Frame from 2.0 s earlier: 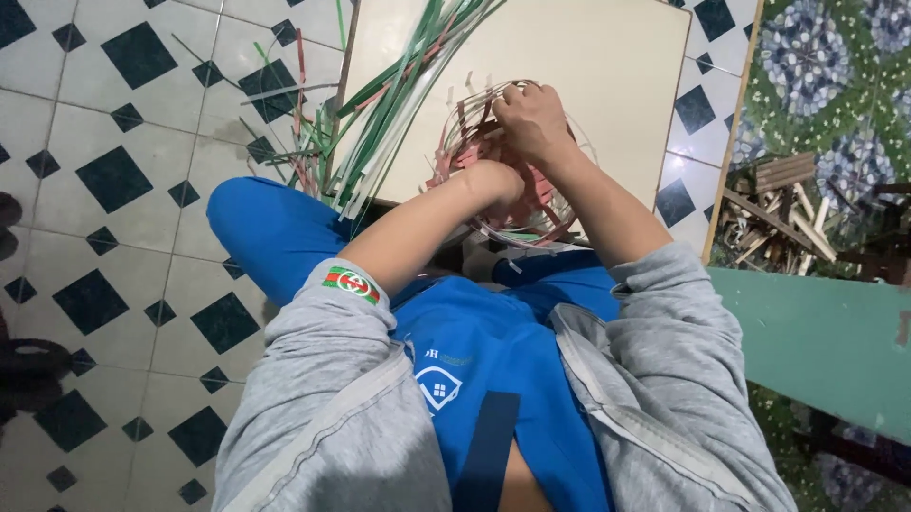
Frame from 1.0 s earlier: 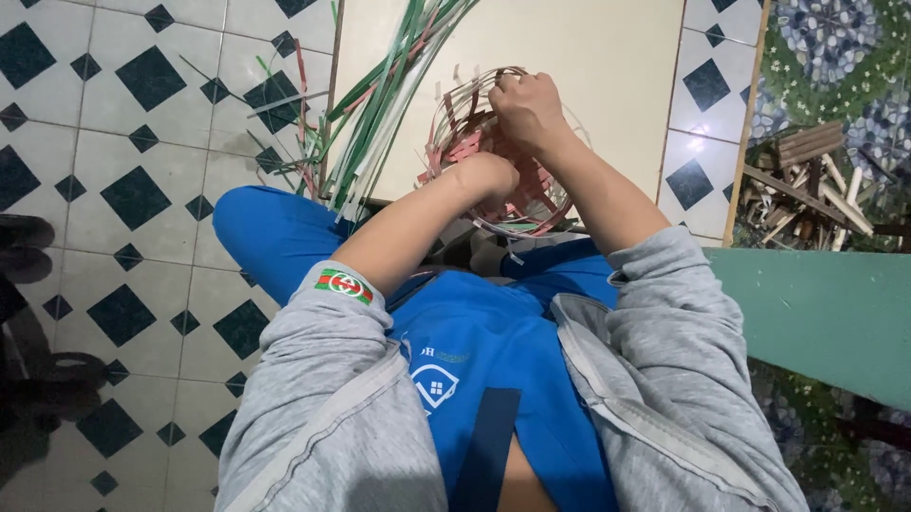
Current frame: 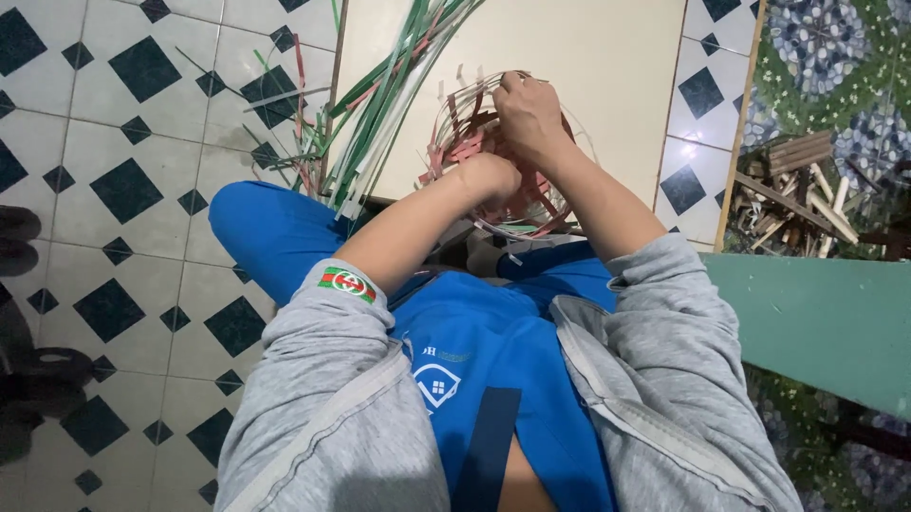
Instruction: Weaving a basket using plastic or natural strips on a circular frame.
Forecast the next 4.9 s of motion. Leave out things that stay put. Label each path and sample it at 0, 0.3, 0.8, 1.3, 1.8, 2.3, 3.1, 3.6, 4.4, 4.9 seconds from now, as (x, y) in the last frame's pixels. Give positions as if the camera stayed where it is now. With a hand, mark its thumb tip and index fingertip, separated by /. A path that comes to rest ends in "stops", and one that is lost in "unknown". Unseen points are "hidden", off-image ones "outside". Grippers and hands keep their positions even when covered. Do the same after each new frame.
left hand: (487, 203)/(496, 201) (486, 207)/(499, 200) (496, 217)/(499, 201) (496, 220)/(501, 197) (493, 215)/(503, 193) (493, 216)/(496, 197) (509, 200)/(513, 189) (507, 200)/(519, 191) (510, 192)/(508, 192) (498, 217)/(526, 183)
right hand: (509, 102)/(510, 107) (513, 99)/(510, 109) (549, 84)/(536, 80) (535, 103)/(524, 112) (529, 102)/(521, 106) (536, 101)/(520, 100) (517, 89)/(506, 92) (547, 171)/(558, 177) (544, 187)/(555, 197) (548, 178)/(558, 176)

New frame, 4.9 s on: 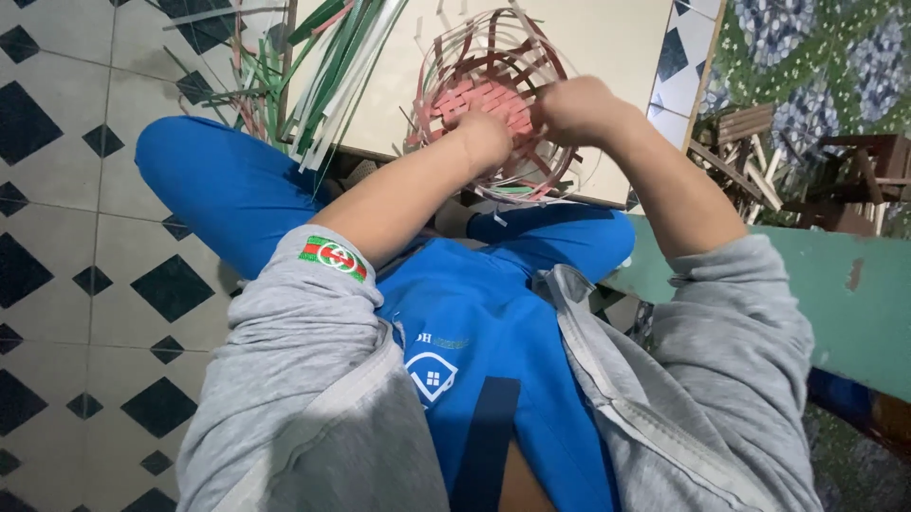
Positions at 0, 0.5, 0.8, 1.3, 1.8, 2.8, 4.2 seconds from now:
left hand: (484, 174)/(513, 137) (474, 162)/(494, 144) (478, 157)/(489, 146) (477, 159)/(498, 141) (473, 157)/(514, 150) (503, 160)/(500, 153) (471, 165)/(510, 141)
right hand: (539, 133)/(549, 131) (517, 12)/(511, 14) (517, 52)/(514, 51) (528, 34)/(525, 39) (558, 70)/(561, 80) (567, 78)/(561, 82) (567, 64)/(563, 77)

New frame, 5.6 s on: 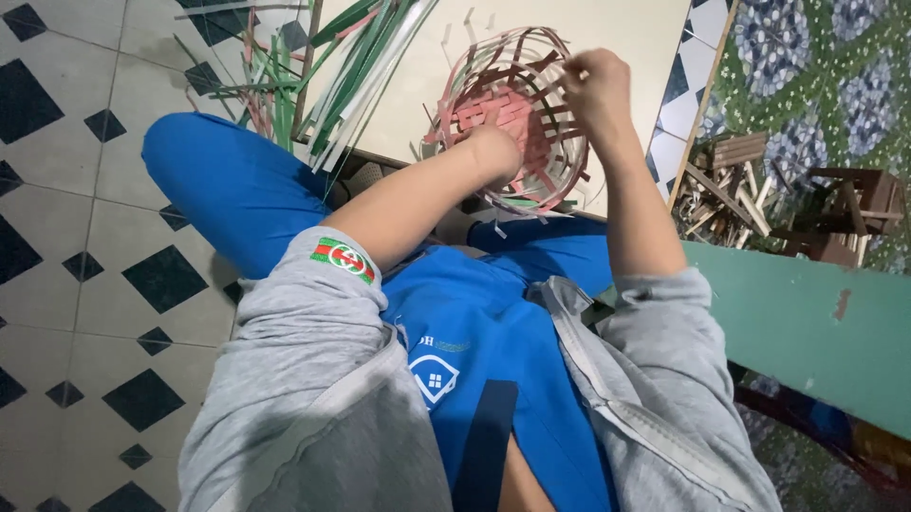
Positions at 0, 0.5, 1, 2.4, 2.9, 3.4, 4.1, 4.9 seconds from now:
pink and white woven basket: (512, 121) (515, 128) (514, 129) (521, 123) (534, 136) (550, 126) (551, 124) (545, 138)
left hand: (495, 179)/(520, 157) (494, 187)/(500, 181) (493, 186)/(514, 172) (499, 176)/(514, 169) (493, 63)/(494, 20) (513, 153)/(480, 77) (469, 77)/(494, 50) (378, 53)/(377, 26)
right hand: (564, 74)/(561, 73) (574, 36)/(568, 42) (572, 57)/(548, 70) (579, 68)/(577, 67) (615, 189)/(632, 161) (623, 70)/(627, 56) (613, 164)/(592, 131) (646, 180)/(658, 172)

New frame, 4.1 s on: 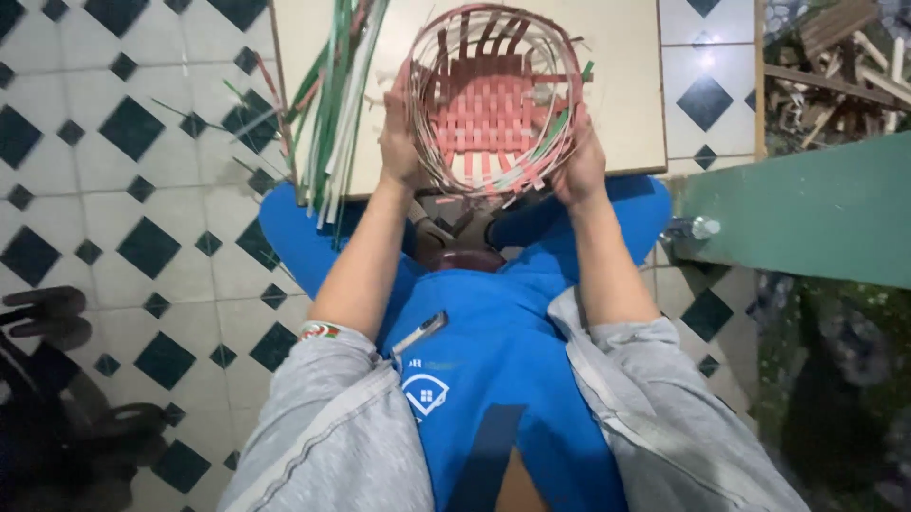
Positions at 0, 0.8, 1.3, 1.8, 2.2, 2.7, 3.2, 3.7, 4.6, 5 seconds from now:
pink and white woven basket: (492, 100) (483, 116) (516, 92) (532, 84) stops
bundle of green and white strips: (339, 100) (339, 100) (355, 78) (359, 96) stops
single white strip: hidden hidden hidden hidden hidden hidden hidden (274, 53) (498, 92) (665, 137)
left hand: (390, 92)/(413, 57) (324, 107)/(314, 85) (361, 90)/(345, 28) (352, 67)/(328, 38) (308, 79)/(316, 66) (308, 63)/(320, 51) (322, 66)/(321, 47) (266, 51)/(246, 34) (525, 123)/(506, 111) (544, 105)/(546, 101)
right hand: (589, 109)/(557, 86) (608, 113)/(612, 99) (510, 183)/(453, 162) (506, 196)/(478, 148) (488, 223)/(477, 200) (479, 241)/(466, 213) (470, 258)/(450, 236) (464, 260)/(443, 240) (529, 178)/(533, 140) (651, 144)/(685, 115)

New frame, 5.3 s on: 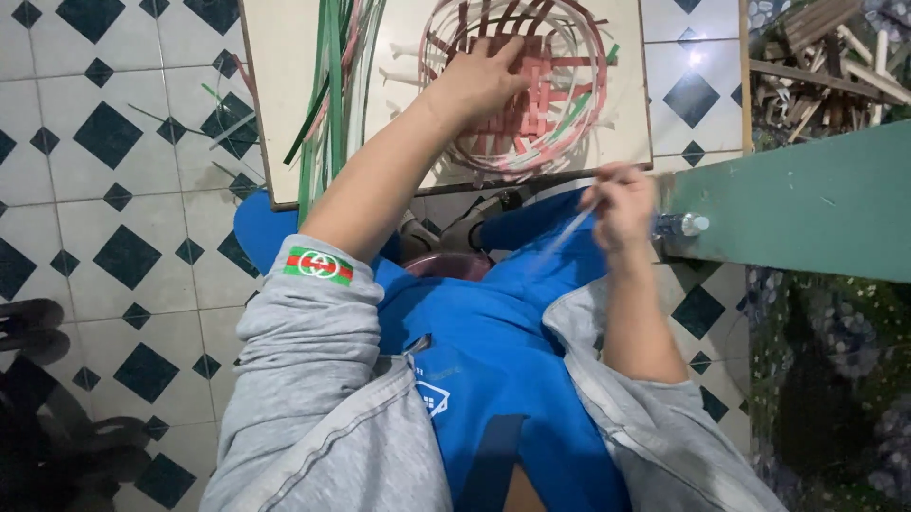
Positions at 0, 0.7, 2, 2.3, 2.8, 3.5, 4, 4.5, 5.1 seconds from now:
pink and white woven basket: (514, 82) (501, 99) (496, 117) stops
single white strip: (609, 185) (618, 103) (596, 163) (615, 164) (585, 175) (581, 185) (592, 165) (597, 189) (575, 143)
left hand: (499, 105)/(515, 94) (485, 160)/(479, 151) (521, 160)/(502, 94) (525, 160)/(511, 91) (527, 154)/(503, 98) (531, 150)/(516, 108) (533, 141)/(529, 109) (528, 133)/(528, 117) (514, 147)/(519, 121)
right hand: (592, 181)/(597, 170) (587, 98)/(593, 81) (591, 186)/(595, 154) (631, 192)/(618, 175) (597, 193)/(587, 174) (587, 195)/(580, 181) (592, 161)/(586, 143) (595, 135)/(597, 119) (548, 94)/(544, 111)

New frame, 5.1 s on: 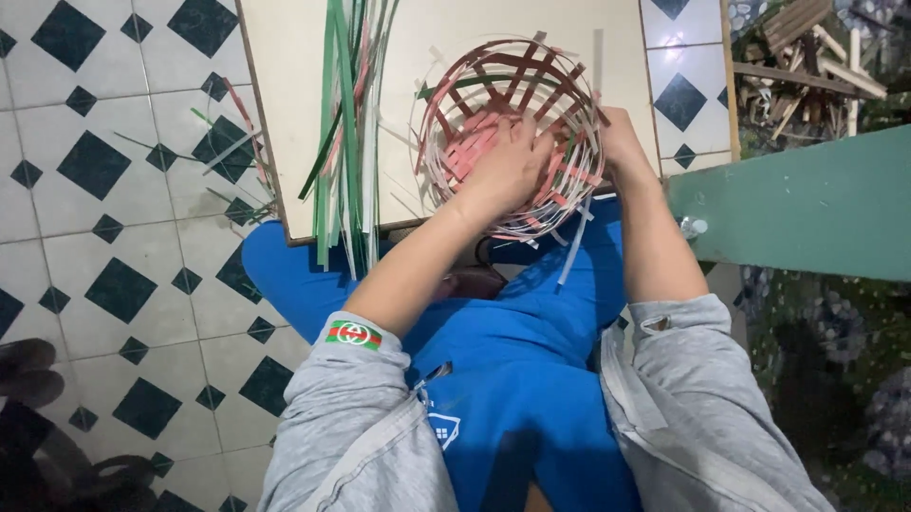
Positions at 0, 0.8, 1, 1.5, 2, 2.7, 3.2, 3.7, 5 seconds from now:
single white strip: (595, 164) (595, 156) (592, 166) (587, 170) (588, 167) (608, 165) (714, 215) (637, 232) (605, 195)
right hand: (568, 117)/(562, 132) (562, 138)/(556, 140) (561, 140)/(557, 149) (541, 150)/(553, 141) (552, 138)/(552, 144) (573, 149)/(580, 137) (674, 172)/(668, 179) (601, 183)/(598, 177) (569, 166)/(579, 174)

